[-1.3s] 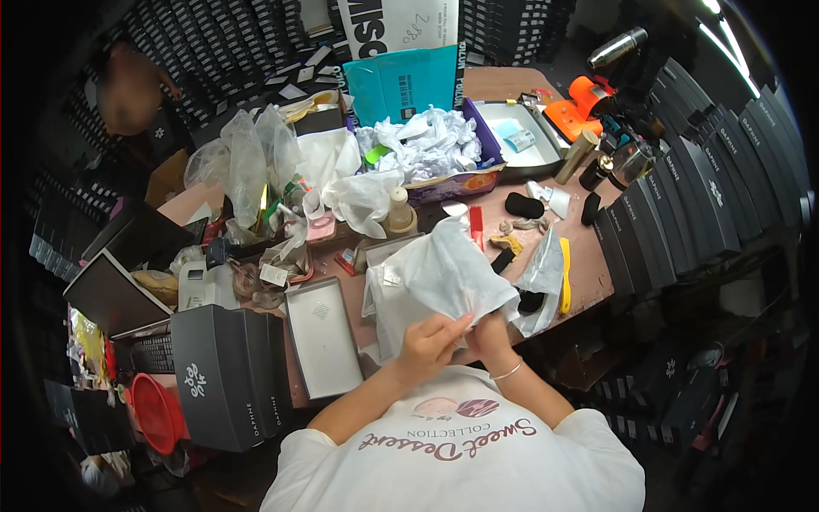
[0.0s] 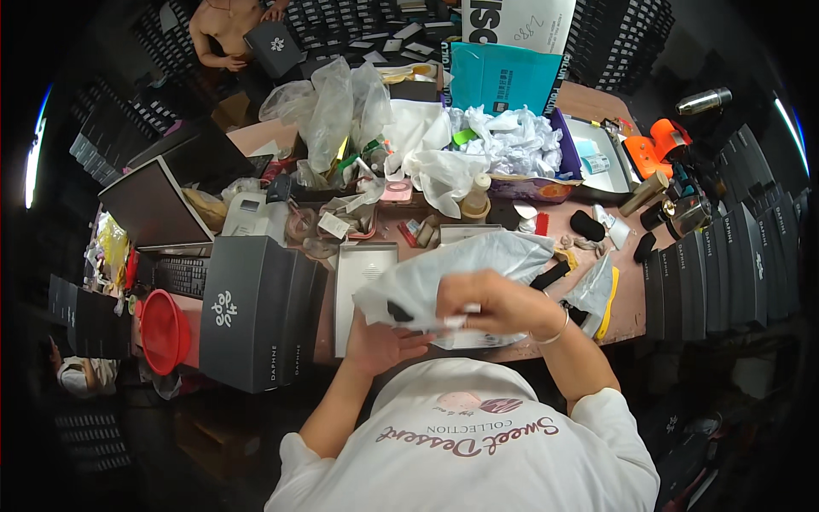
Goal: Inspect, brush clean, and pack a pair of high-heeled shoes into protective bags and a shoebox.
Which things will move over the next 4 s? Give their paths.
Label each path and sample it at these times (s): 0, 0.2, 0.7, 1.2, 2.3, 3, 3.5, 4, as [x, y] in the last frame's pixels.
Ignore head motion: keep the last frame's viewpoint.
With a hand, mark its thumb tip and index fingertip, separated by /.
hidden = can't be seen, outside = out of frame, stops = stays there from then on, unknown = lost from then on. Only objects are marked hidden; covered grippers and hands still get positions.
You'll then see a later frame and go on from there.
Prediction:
black high-heeled shoe in a translucent white bag: [454, 282] [461, 322] [575, 295] [457, 290] [443, 282] [436, 280] stops
black high-heeled shoe in a translucent white bag: [589, 300] [589, 300] [589, 300] [589, 300] [596, 300] [608, 306] [598, 316] [613, 334]
white striped tissue paper: [508, 255] [508, 255] [508, 255] [437, 292] [519, 284] stops
left hand: [355, 295]/[415, 306] [402, 318]/[426, 318] [508, 355]/[503, 310] [401, 311]/[405, 306] [461, 321]/[462, 302] [560, 305]/[554, 307] [558, 325]/[558, 312] [554, 333]/[561, 328]
right hand: [451, 329]/[445, 318] [460, 386]/[456, 379] [582, 312]/[565, 296] [460, 314]/[467, 297] [583, 313]/[583, 296] [602, 331]/[620, 312] [561, 346]/[579, 318] [586, 353]/[605, 322]

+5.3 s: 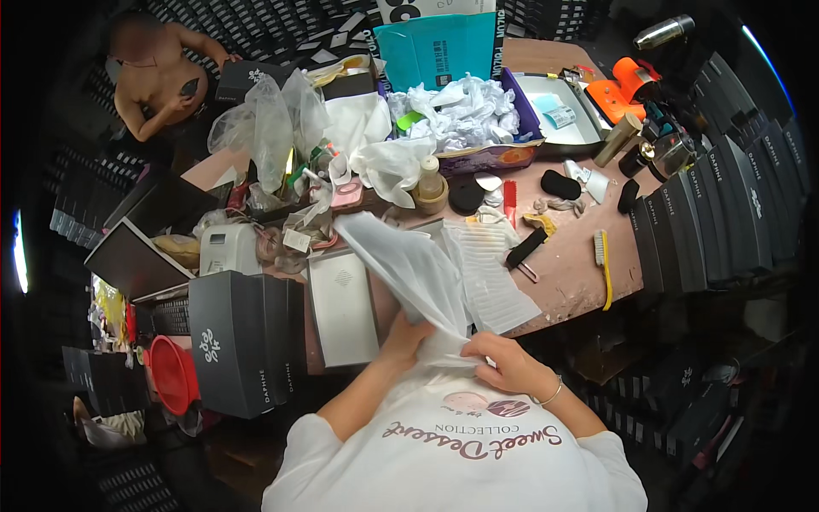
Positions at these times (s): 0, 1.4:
black high-heeled shoe in a translucent white bag: [416, 284] [435, 268]
white striped tissue paper: [489, 275] [463, 261]
left hand: [434, 321]/[432, 294] [437, 286]/[437, 279]
right hand: [482, 362]/[469, 344] [467, 328]/[458, 307]

